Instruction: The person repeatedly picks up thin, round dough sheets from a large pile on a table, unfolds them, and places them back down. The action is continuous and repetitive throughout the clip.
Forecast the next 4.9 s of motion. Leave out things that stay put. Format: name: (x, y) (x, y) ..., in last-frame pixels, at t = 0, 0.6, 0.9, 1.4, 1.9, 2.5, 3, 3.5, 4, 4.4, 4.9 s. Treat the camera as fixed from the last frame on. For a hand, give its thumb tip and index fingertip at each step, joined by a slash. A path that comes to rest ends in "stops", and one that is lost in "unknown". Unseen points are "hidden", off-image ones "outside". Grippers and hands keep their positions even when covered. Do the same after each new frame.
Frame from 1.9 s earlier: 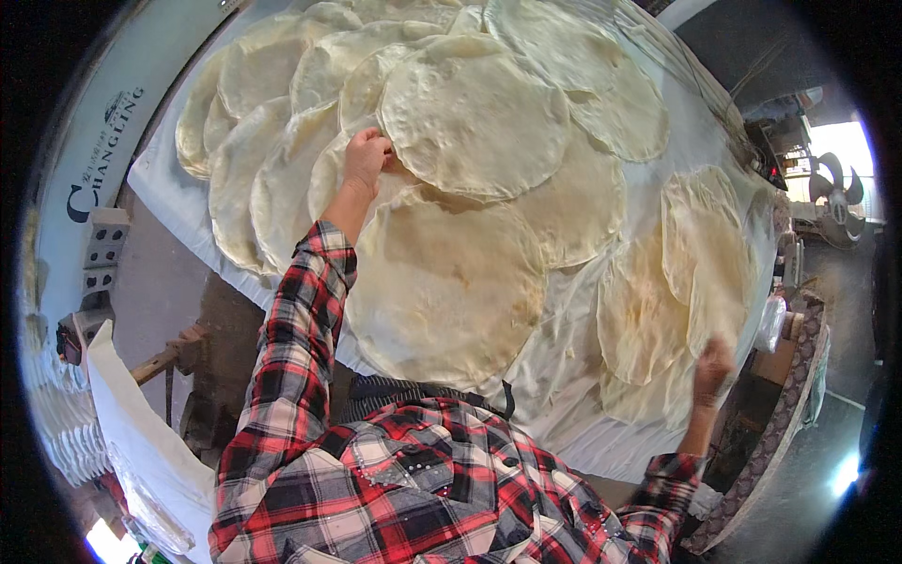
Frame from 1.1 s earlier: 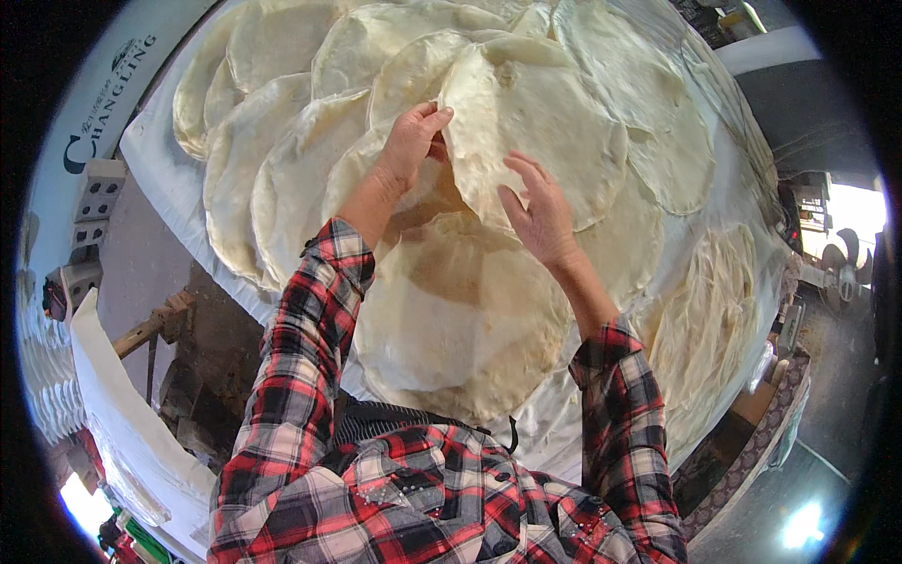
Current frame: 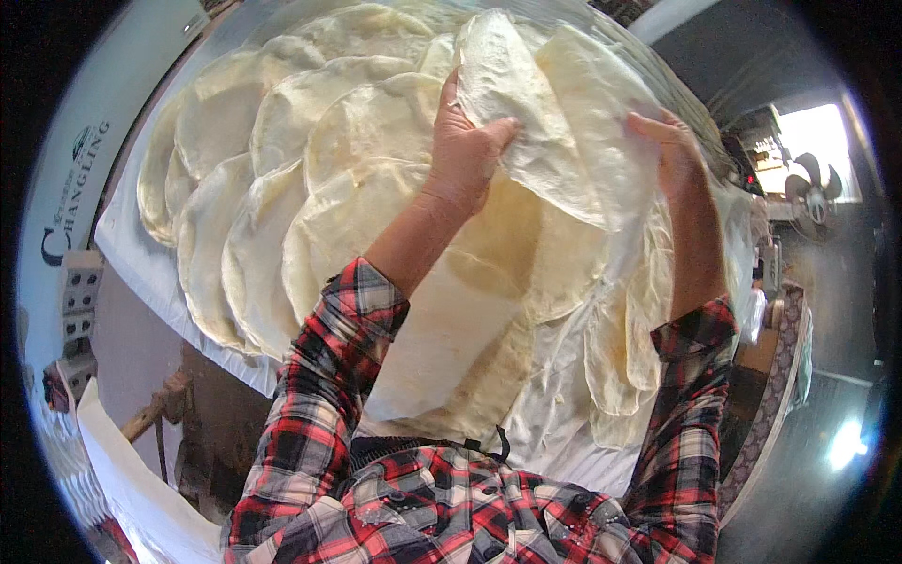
layered round dough sheet: (514, 120) (496, 326) (481, 339) (506, 333) (481, 325) (498, 359) (505, 326) (501, 318) (595, 348) (643, 291) (706, 271)
thin round dough sheet: (603, 141) (607, 315) (612, 336) (703, 319) (713, 238) (713, 238) (713, 238) (713, 238) hidden hidden hidden
thin round dough sheet: hidden hidden hidden hidden hidden (633, 419) (681, 291) (745, 221) (754, 276) (754, 276) hidden
left hand: (515, 118)/(485, 70) (430, 346)/(415, 302) (390, 358)/(383, 318) (391, 340)/(394, 305) (340, 330)/(359, 310) (435, 348)/(436, 310) (393, 322)/(397, 288) (377, 330)/(377, 294) (471, 358)/(432, 282) (525, 364)/(525, 288) (348, 338)/(329, 296)
right hand: (630, 118)/(624, 105) (658, 293)/(653, 279) (673, 317)/(668, 301) (771, 311)/(770, 299) (656, 268)/(659, 253) (530, 337)/(524, 321) (739, 285)/(734, 273) (749, 243)/(751, 234) (461, 363)/(470, 307) (671, 251)/(662, 237) (673, 313)/(670, 297)

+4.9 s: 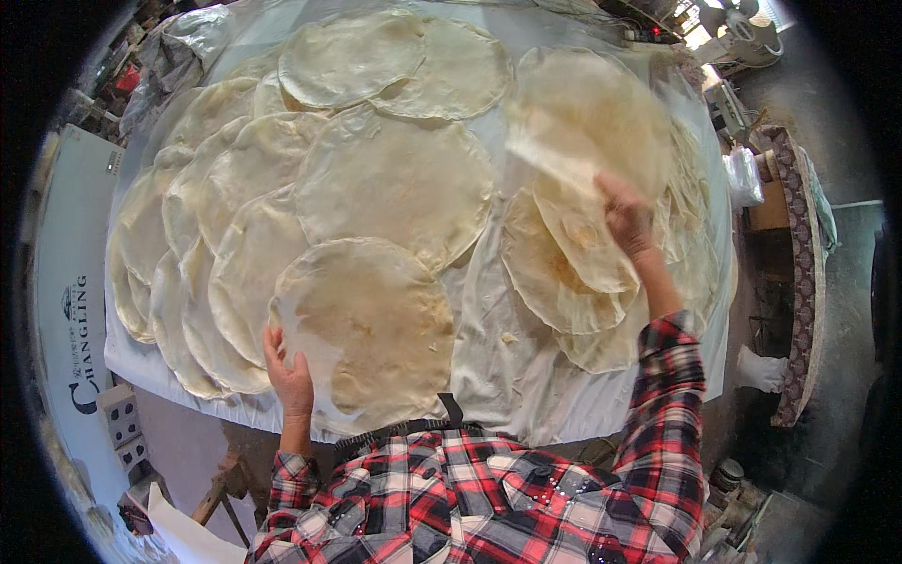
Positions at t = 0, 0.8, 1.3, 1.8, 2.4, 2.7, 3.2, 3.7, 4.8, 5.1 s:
layered round dough sheet: (589, 127) (518, 178) stops
layered round dough sheet: (362, 333) (365, 324) (380, 320) (483, 281) (379, 259) (396, 281) (359, 237) (405, 269) (388, 316) (390, 316)
left hand: (295, 356)/(265, 327) (282, 356)/(274, 339) (305, 364)/(312, 337) (315, 367)/(319, 342) (294, 319)/(323, 302) (309, 324)/(329, 309) (285, 308)/(318, 296) (291, 303)/(317, 293) (289, 292)/(311, 290) (292, 292)/(309, 290)
right hand: (610, 196)/(597, 181) (435, 347)/(415, 337) (316, 354)/(325, 340) (492, 263)/(472, 251) (425, 364)/(396, 356) (440, 362)/(428, 359) (354, 227)/(307, 221) (525, 297)/(502, 292) (391, 407)/(387, 404) (396, 401)/(390, 398)

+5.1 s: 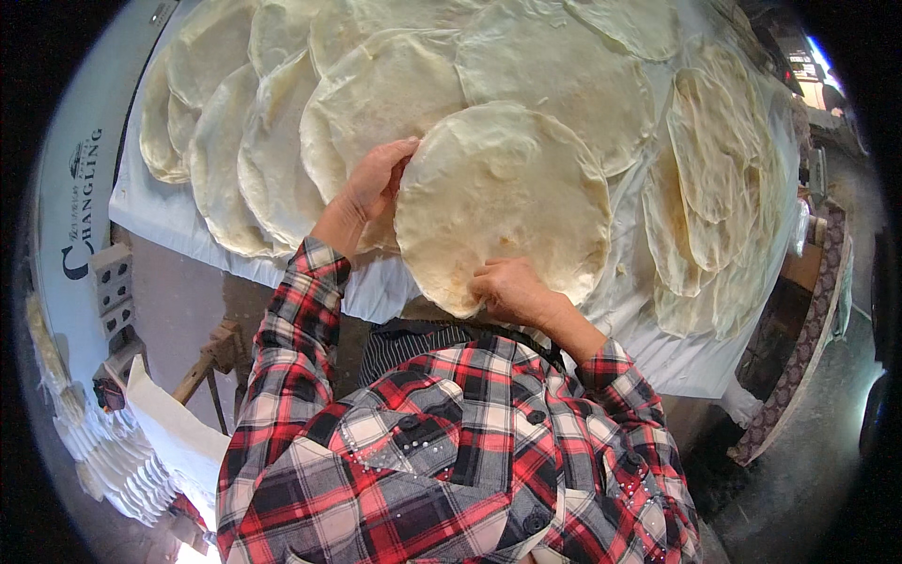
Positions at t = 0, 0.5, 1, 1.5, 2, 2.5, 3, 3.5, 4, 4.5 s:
layered round dough sheet: (502, 207) (513, 218) (526, 233) (523, 230) (528, 223) (530, 224) (650, 154) (522, 165) (531, 167) (484, 177)
left hand: (416, 143)/(434, 149) (450, 162)/(465, 154) (493, 217)/(511, 181) (498, 180)/(509, 168) (470, 184)/(480, 164) (471, 218)/(495, 196) (641, 189)/(665, 169) (448, 185)/(456, 172) (446, 154)/(459, 168) (414, 169)/(433, 172)
right hand: (490, 301)/(485, 296) (483, 213)/(480, 213) (536, 168)/(520, 182) (531, 178)/(521, 185) (529, 182)/(521, 190) (501, 203)/(511, 173) (672, 176)/(676, 104) (506, 245)/(489, 207) (479, 177)/(486, 157) (581, 177)/(578, 170)

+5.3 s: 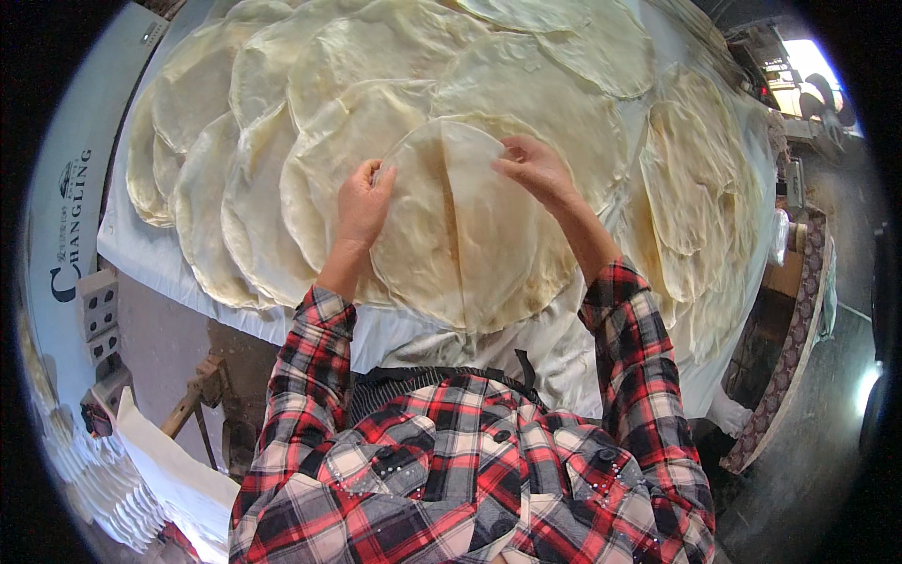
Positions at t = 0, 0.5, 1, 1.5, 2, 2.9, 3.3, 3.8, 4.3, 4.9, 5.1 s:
layered round dough sheet: (444, 226) (432, 228) (431, 244) (434, 225) (419, 223) (441, 217) (463, 214) (459, 212) (453, 211) (451, 211) (432, 236)
thin round dough sheet: (493, 226) (526, 239) (595, 309) (719, 354) (695, 265) (657, 283) stops
left hand: (390, 168)/(385, 168) (401, 157)/(385, 170) (365, 154)/(354, 170) (350, 153)/(335, 168) (330, 235)/(326, 218) (350, 252)/(359, 214) (392, 285)/(387, 216) (403, 291)/(380, 223) (394, 286)/(384, 247) (392, 257)/(392, 230) (384, 245)/(389, 217)
right hand: (494, 165)/(501, 148) (550, 194)/(545, 190) (675, 294)/(672, 286) (786, 331)/(783, 328) (632, 294)/(639, 275) (489, 303)/(494, 276) (405, 300)/(410, 245) (410, 293)/(409, 256) (414, 285)/(417, 279) (411, 273)/(405, 243) (427, 247)/(420, 221)

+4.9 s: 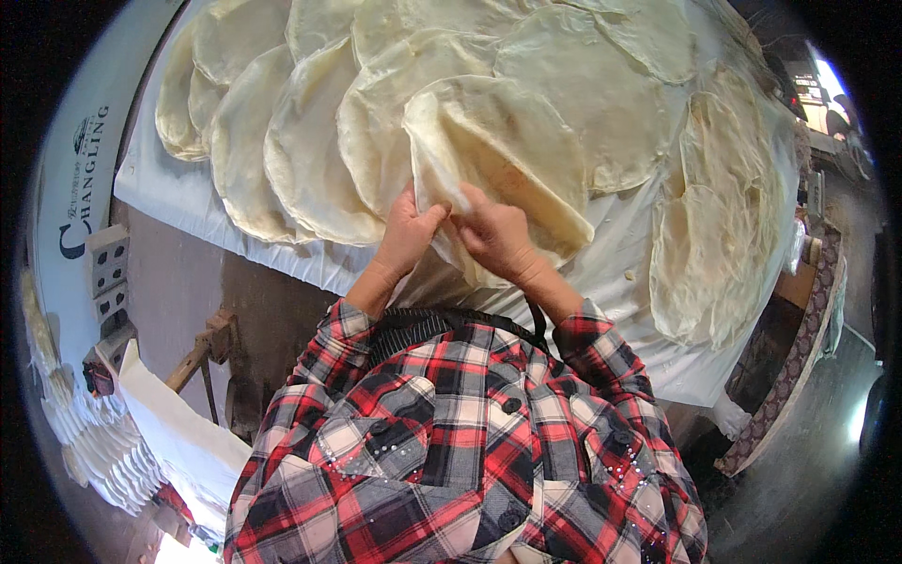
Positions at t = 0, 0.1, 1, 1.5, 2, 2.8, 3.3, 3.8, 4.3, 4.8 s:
layered round dough sheet: (496, 169) (477, 191) (411, 179) (374, 160) (527, 175) (749, 166) (744, 194) stops
thin round dough sheet: hidden (495, 186) (688, 259) (747, 315) (745, 270) (735, 292) stops
layered round dough sheet: (585, 96) (585, 96) (585, 96) (585, 96) (585, 96) (585, 96) (585, 96) (585, 96) (586, 98) (620, 85)
left hand: (441, 204)/(442, 177) (439, 187)/(444, 161) (303, 128)/(336, 106) (265, 141)/(287, 116) (401, 87)/(437, 70) (735, 93)/(725, 78) (500, 200)/(520, 167) (498, 165)/(488, 138) (484, 186)/(494, 159) (483, 134)/(492, 120)
right hand: (459, 223)/(457, 191) (486, 193)/(478, 168) (758, 275)/(751, 261) (795, 337)/(793, 322) (703, 266)/(708, 250) (671, 284)/(676, 271) (647, 263)/(648, 250) (527, 165)/(535, 133) (510, 119)/(519, 111) (587, 120)/(589, 118)

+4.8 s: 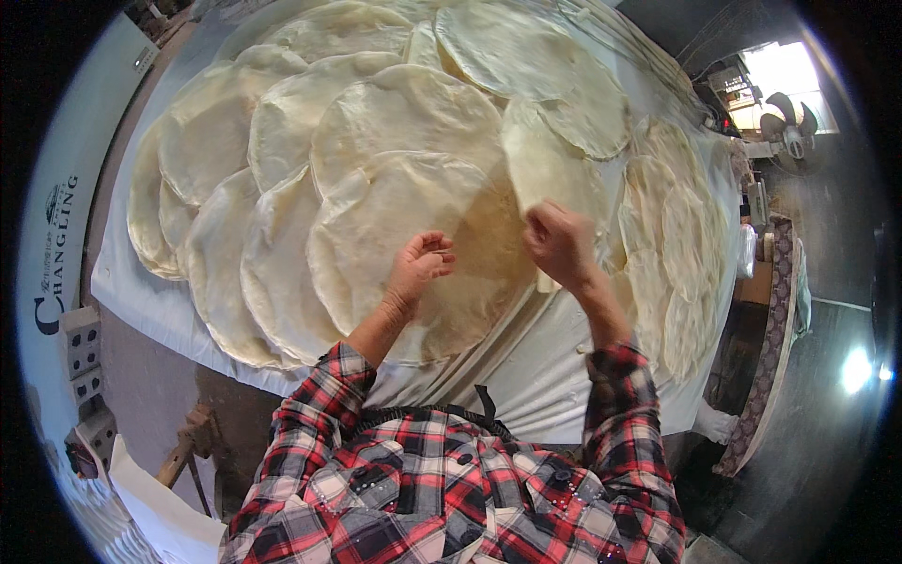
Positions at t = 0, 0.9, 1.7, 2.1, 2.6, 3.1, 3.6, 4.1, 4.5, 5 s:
layered round dough sheet: (557, 183) (492, 292) (498, 289) (463, 281) (443, 296) (444, 318) (393, 267) (378, 240) (391, 255) (493, 301)
thin round dough sheet: hidden hidden hidden (516, 292) (509, 304) (466, 287) (497, 284) (590, 362) (757, 321) (646, 274)
left hand: (439, 252)/(445, 234) (416, 250)/(425, 246) (453, 267)/(461, 247) (425, 254)/(442, 235) (357, 238)/(385, 220) (404, 277)/(421, 262) (305, 211)/(336, 186) (247, 221)/(280, 193) (255, 220)/(278, 190) (358, 193)/(396, 181)
right hand: (529, 232)/(530, 230) (470, 348)/(471, 343) (449, 260)/(457, 249) (535, 277)/(526, 256) (555, 302)/(544, 265) (509, 236)/(495, 230) (587, 269)/(570, 255) (688, 383)/(684, 364) (732, 313)/(733, 300) (615, 298)/(619, 276)

